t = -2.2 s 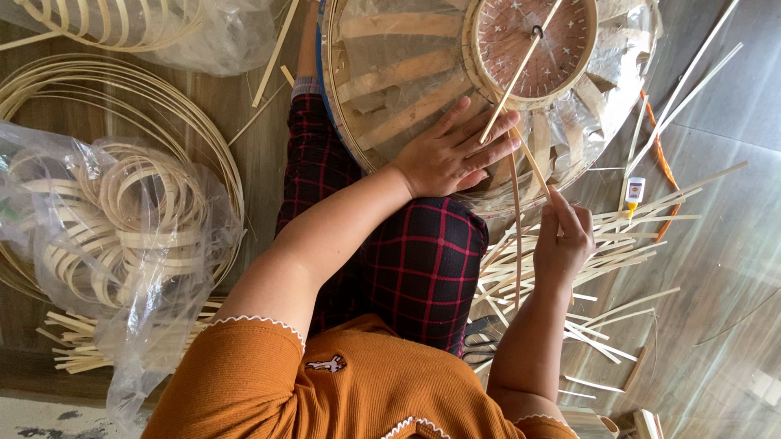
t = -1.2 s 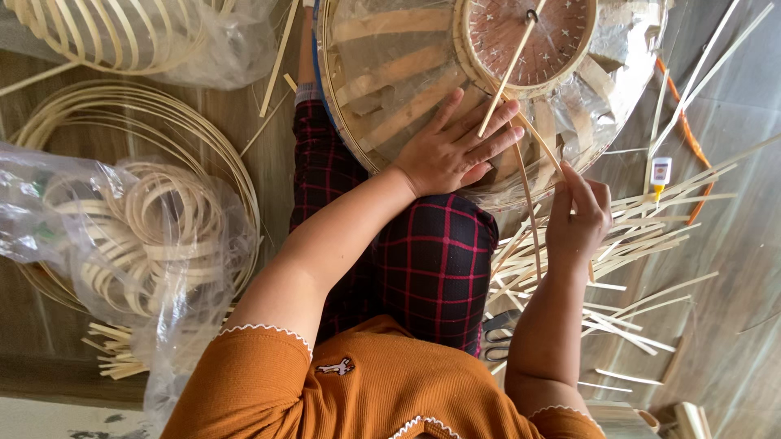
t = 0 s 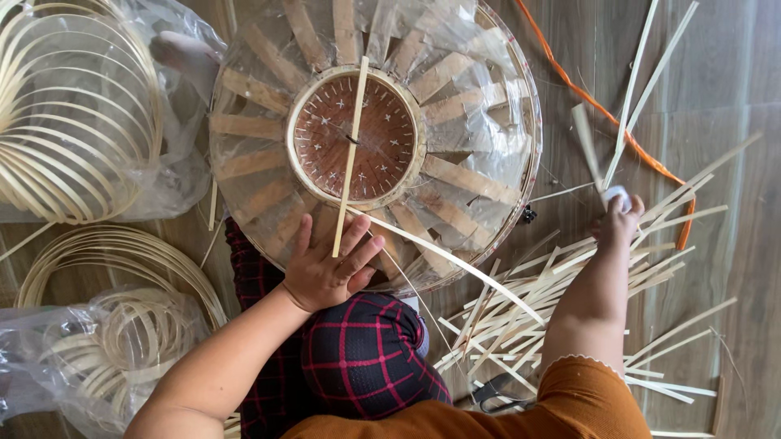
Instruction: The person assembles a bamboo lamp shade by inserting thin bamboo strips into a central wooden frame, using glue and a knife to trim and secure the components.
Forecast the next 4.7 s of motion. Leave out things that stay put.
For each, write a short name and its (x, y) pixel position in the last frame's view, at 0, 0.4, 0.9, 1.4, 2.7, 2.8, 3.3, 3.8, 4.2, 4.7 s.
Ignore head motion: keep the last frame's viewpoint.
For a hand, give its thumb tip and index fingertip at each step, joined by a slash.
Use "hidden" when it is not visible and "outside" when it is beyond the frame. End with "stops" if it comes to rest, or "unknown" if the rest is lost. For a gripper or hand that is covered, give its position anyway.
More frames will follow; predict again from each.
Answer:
round wooden lamp shade frame: (372, 144) (356, 150) (333, 175) (330, 183) (336, 178) (336, 172) (335, 172) (338, 178) stops
white glue bottle with yellow cap: (616, 199) (632, 222) (561, 240) (410, 211) (376, 205) (375, 199) (377, 209) (394, 202) hidden hidden
thin bamboo strip: (458, 262) (442, 271) hidden hidden hidden hidden hidden (477, 344) (403, 233) (400, 229)
thin bamboo strip: (417, 296) (414, 305) (408, 316) (403, 306) (408, 293) (408, 287) (405, 292) (405, 283) (401, 275) (403, 274)
left hand: (371, 269)/(380, 236) (366, 272)/(375, 242) (363, 269)/(369, 240) (368, 263)/(366, 241) (378, 255)/(373, 231) (379, 257)/(375, 232) (375, 254)/(371, 232) stops
right hand: (616, 190)/(631, 193) (609, 225)/(645, 220) (534, 288)/(550, 254) (364, 235)/(387, 217) (329, 218)/(353, 207) (332, 220)/(356, 209) (337, 222)/(357, 209) (360, 205)/(380, 196) (402, 125)/(428, 116) unknown

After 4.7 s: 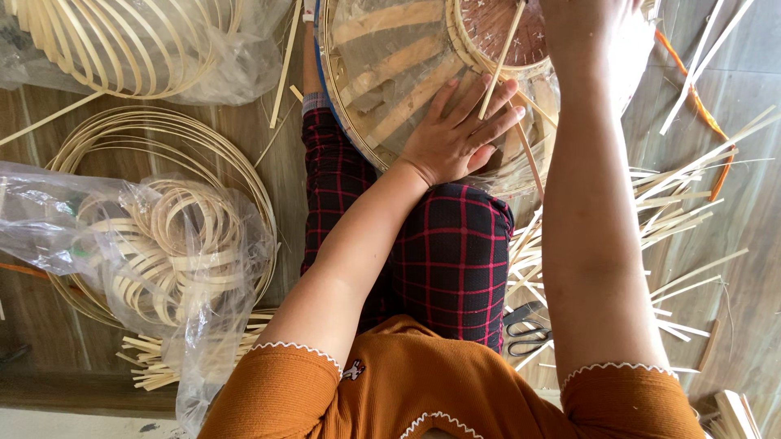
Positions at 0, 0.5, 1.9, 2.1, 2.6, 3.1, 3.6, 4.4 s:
round wooden lamp shade frame: (484, 51) (486, 58) (507, 66) (498, 70) (494, 62) (486, 57) (479, 55) (483, 67)
black binder clip: hidden hidden hidden hidden (673, 271) (524, 71) (498, 59) (505, 61)
thin bamboo strip: (543, 115) (594, 186) (599, 158) (588, 159) (586, 156) (542, 114) hidden hidden
thin bamboo strip: (532, 165) (535, 175) (561, 195) (551, 200) (548, 192) (544, 187) stops
left hand: (489, 145)/(519, 107) (495, 143)/(520, 110) (503, 145)/(527, 111) (495, 144)/(517, 108) (493, 139)/(524, 108) (503, 147)/(530, 112) (508, 150)/(532, 114) (509, 151)/(532, 118)

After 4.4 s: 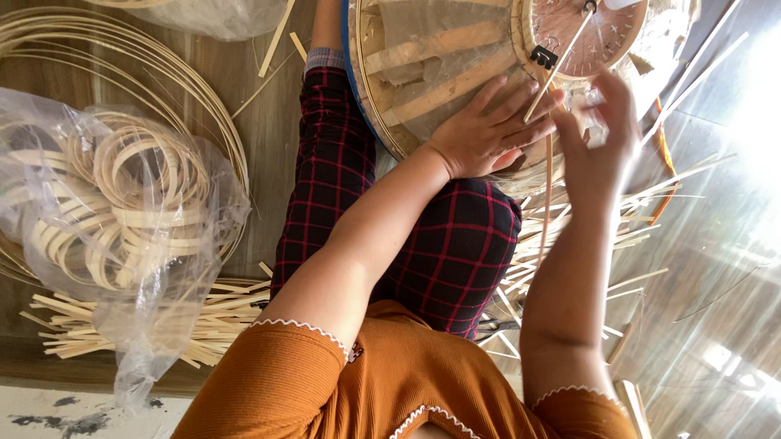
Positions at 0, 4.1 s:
thin bamboo strip: (548, 189) (565, 178)
right hand: (560, 119)/(599, 81) (512, 210)/(518, 197)

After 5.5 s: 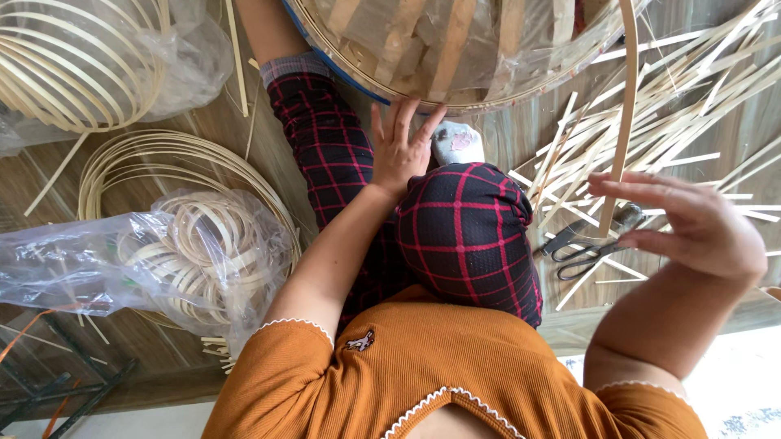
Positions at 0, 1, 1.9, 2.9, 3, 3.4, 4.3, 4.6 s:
round wooden lamp shade frame: (451, 30) (474, 45) (440, 45) (410, 50) (408, 43) (406, 27) (414, 65) (425, 68)
wooden-handled knife: (555, 243) (555, 243) (555, 243) (555, 243) (555, 243) (555, 243) (575, 255) (601, 267)
thin bamboo strip: (630, 91) (600, 56) hidden hidden hidden hidden hidden hidden
left hand: (427, 137)/(442, 107) (434, 136)/(445, 116) (443, 141)/(469, 114) (439, 139)/(462, 115) (438, 135)/(461, 113) (444, 142)/(467, 117) (433, 140)/(455, 117) (434, 144)/(454, 117)
right hand: (619, 225)/(610, 183) (485, 127)/(475, 113) (637, 50)/(650, 38) (549, 100)/(565, 86) (579, 116)/(596, 99) (611, 236)/(632, 241) (571, 248)/(583, 233) (589, 258)/(605, 234)

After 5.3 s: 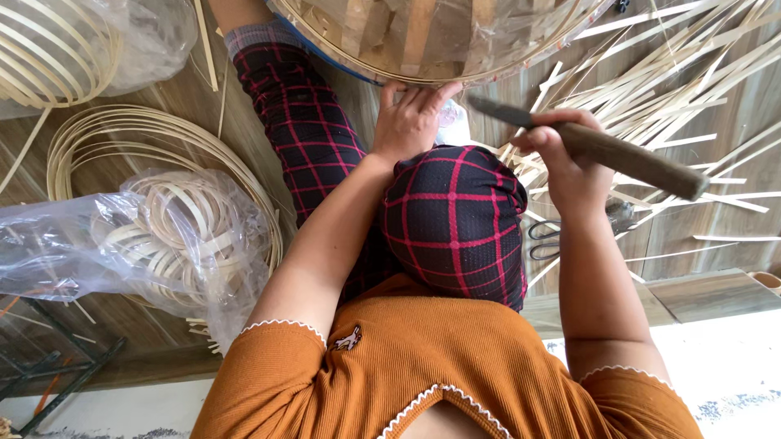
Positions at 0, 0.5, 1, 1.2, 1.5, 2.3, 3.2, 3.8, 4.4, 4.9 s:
round wooden lamp shade frame: (439, 27) (436, 29) (436, 31) (436, 33) (440, 32) outside outside outside outside outside
wooden-handled knife: (586, 144) (584, 112) (582, 111) (582, 108) (568, 98) (563, 88) (560, 56) (567, 63) (573, 96) outside
left hand: (433, 107)/(456, 81) (433, 106)/(457, 78) (435, 103)/(457, 75) (436, 104)/(456, 76) (442, 103)/(462, 73) (611, 94)/(635, 73) (609, 50)/(623, 29) (610, 63)/(627, 34) (641, 130)/(683, 41) (441, 59)/outside
right hand: (537, 133)/(542, 123) (533, 92)/(537, 89) (528, 86)/(531, 87) (529, 86)/(534, 87) (508, 79)/(519, 79) (697, 3)/outside (534, 50)/(527, 53) (534, 53)/(534, 58) (527, 83)/(521, 60) outside

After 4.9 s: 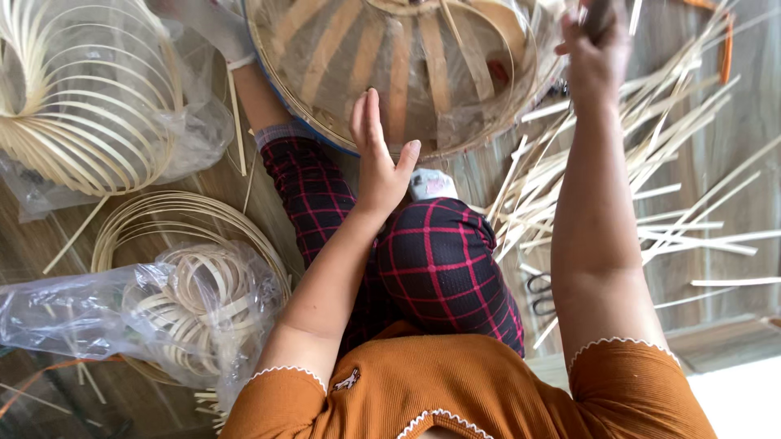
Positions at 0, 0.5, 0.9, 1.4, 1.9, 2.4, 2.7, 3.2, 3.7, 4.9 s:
round wooden lamp shade frame: (403, 43) (403, 12) (407, 51) (373, 58) (381, 65) (363, 60) (371, 60) (390, 68) (390, 68) (376, 67)
wooden-handled knife: (597, 18) (486, 115) (523, 162) (481, 241) (481, 241) (481, 241) (481, 241) (481, 241) hidden hidden
pair of bamboo strips: hidden hidden hidden hidden (586, 161) (673, 181) (613, 169) (573, 161) (492, 144) (478, 137)
left hand: (412, 142)/(370, 92) (327, 75)/(281, 36) (279, 75)/(256, 50) (269, 155)/(270, 142) (270, 164)/(281, 150) (284, 167)/(285, 154) (290, 169)/(292, 157) (267, 167)/(258, 152) (378, 157)/(384, 142) (426, 158)/(413, 107)
right hand: (569, 20)/(581, 12) (480, 143)/(490, 123) (485, 192)/(483, 185) (489, 221)/(498, 228) (553, 161)/(574, 156) (652, 181)/(659, 177) (608, 181)/(612, 177) (712, 154)/(696, 153) (462, 133)/(446, 115) (454, 125)/(438, 107)

